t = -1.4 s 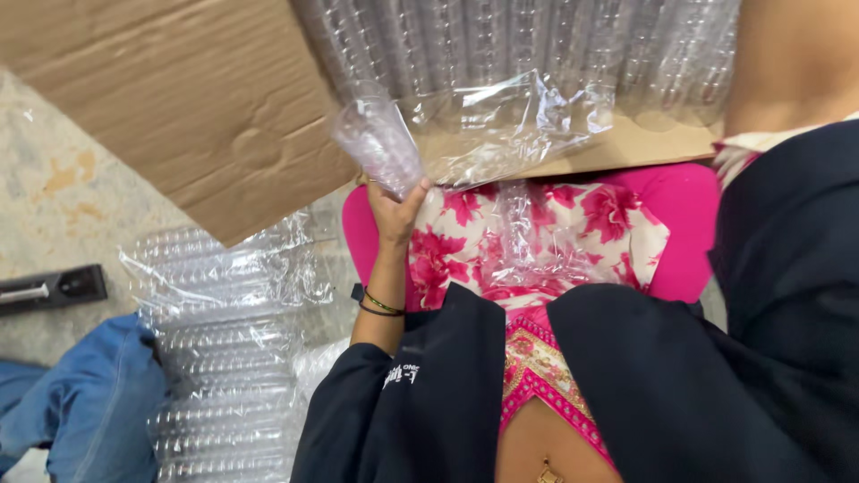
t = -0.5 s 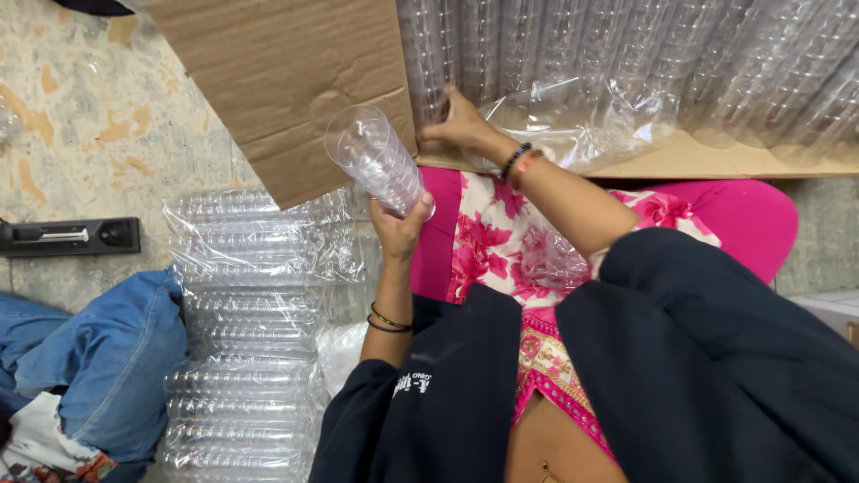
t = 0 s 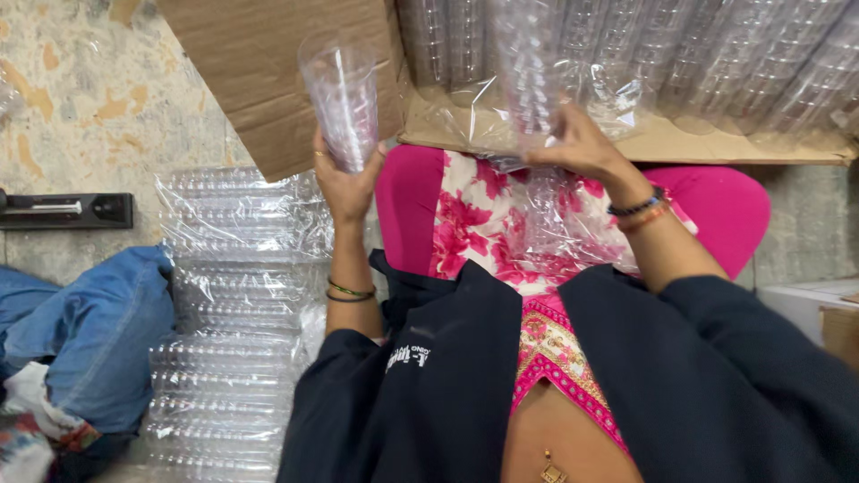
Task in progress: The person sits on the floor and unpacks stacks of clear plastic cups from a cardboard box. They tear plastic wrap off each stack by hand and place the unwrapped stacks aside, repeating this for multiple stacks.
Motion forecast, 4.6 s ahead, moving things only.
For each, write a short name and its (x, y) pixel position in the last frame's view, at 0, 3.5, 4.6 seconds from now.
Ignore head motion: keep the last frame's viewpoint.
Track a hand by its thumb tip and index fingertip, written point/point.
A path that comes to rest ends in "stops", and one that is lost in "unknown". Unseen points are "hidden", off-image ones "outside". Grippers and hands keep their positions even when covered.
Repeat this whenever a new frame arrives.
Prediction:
stack of clear plastic cups: (342, 105) (595, 276) (595, 276)
stack of clear plastic cups: (528, 70) (856, 201) outside
left hand: (381, 146)/(335, 115) (751, 219)/(779, 151) (711, 225)/(727, 155)
right hand: (528, 159)/(536, 96) outside (723, 209)/(735, 168)

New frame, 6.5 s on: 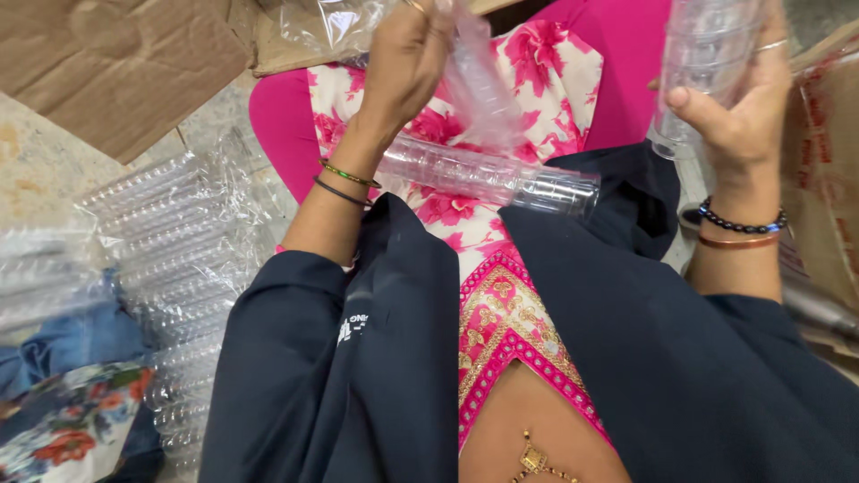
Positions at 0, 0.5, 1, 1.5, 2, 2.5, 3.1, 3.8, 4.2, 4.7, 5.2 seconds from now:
stack of clear plastic cups: (486, 174) (486, 174) (486, 174) (486, 174) (501, 154) (514, 135) (552, 91) (551, 63) (536, 56) (603, 11) (807, 8)
stack of clear plastic cups: (705, 60) (714, 35) (545, 110) (464, 52) (432, 56) (479, 55) stops
clear plastic bag with cups: (476, 81) (466, 71) (454, 61) (441, 50) (416, 64) (442, 59) stops
right hand: (672, 90)/(731, 0) (690, 107)/outside (616, 201)/(602, 112) (586, 141)/(567, 73) (485, 137)/(477, 103) (629, 128)/(632, 125) (703, 20)/outside (615, 71)/outside (586, 83)/outside (523, 103)/(520, 55) (754, 79)/(804, 8)

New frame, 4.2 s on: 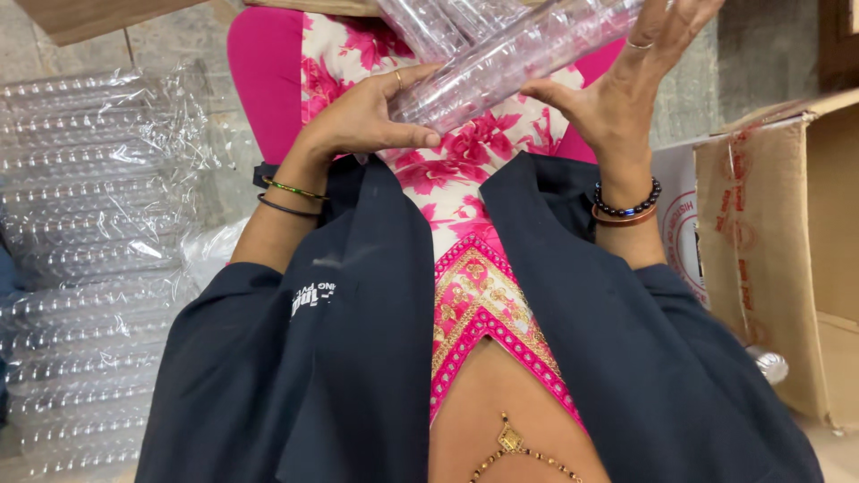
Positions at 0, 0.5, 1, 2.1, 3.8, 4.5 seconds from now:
stack of clear plastic cups: (517, 56) (575, 30) (722, 69) (541, 14) hidden (74, 205)
stack of clear plastic cups: (476, 16) (476, 16) (476, 16) (493, 2) hidden (79, 235)
clear plastic bag with cups: (443, 24) (443, 24) (443, 24) (474, 10) hidden (79, 247)
left hand: (434, 146)/(438, 67) (465, 145)/(468, 54) (524, 111)/(512, 34) (581, 115)/(593, 102) (18, 232)/(7, 221) (158, 191)/(162, 193)
right hand: (551, 99)/(661, 9) (498, 94)/(502, 56) (679, 121)/(721, 78) (560, 92)/(600, 48) outside outside

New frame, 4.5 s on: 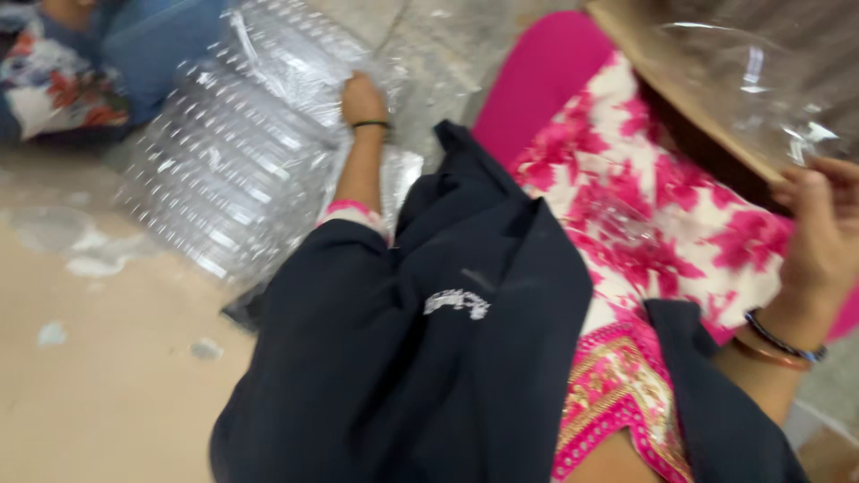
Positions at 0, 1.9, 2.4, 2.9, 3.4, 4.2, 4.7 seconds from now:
clear plastic bag with cups: (282, 70) hidden hidden (342, 65) stops
stack of clear plastic cups: hidden outside outside (832, 156) (740, 226) (751, 240) (732, 221)
right hand: (811, 182)/(813, 171) (775, 179)/(809, 180) (810, 164)/outside (797, 305)/(856, 297) (796, 321)/outside outside (786, 290)/outside

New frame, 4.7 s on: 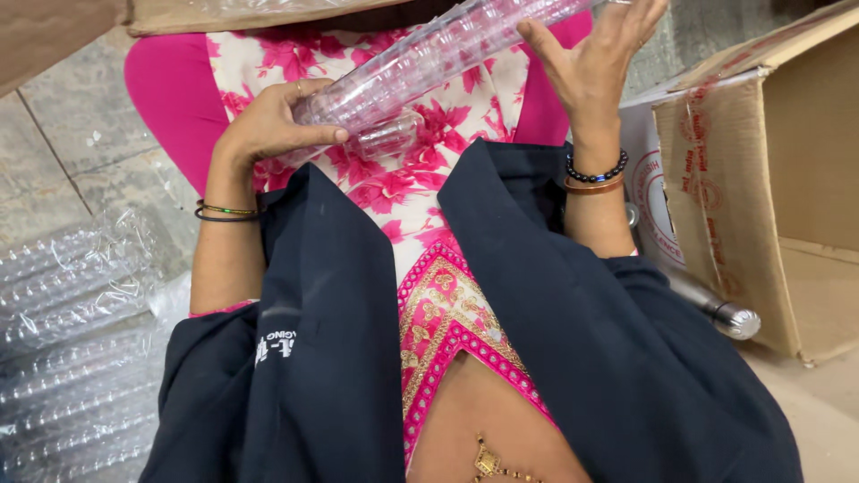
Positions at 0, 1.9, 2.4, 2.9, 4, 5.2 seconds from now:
stack of clear plastic cups: (436, 56) (302, 92) (308, 64) (377, 50) (362, 88) (417, 91)
single clear plastic cup: (385, 136) (385, 136) (467, 29) hidden hidden hidden
left hand: (343, 140)/(342, 94) (323, 125)/(281, 64) (318, 115)/(272, 40) (365, 123)/(346, 61) (333, 95)/(368, 88) (384, 144)/(377, 83)

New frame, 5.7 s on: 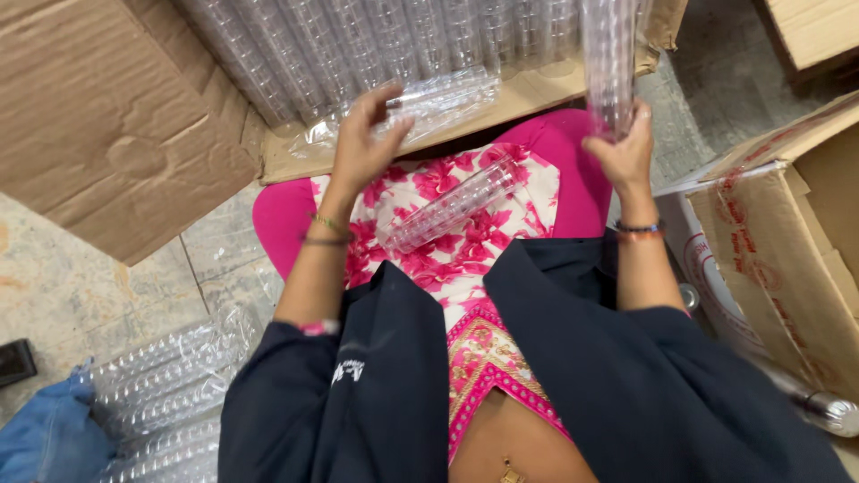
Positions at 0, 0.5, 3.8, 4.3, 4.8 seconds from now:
stack of clear plastic cups: (611, 64) (447, 146) (270, 242) (259, 251) (260, 253)
clear plastic bag: (409, 114) hidden (357, 162) (346, 159) (347, 158)
left hand: (408, 121)/(395, 90) (313, 116)/(328, 95) (381, 163)/(338, 135) (382, 164)/(325, 112) (381, 170)/(330, 113)
right hand: (583, 136)/(619, 97) (524, 198)/(545, 148) (363, 190)/(370, 182) unknown

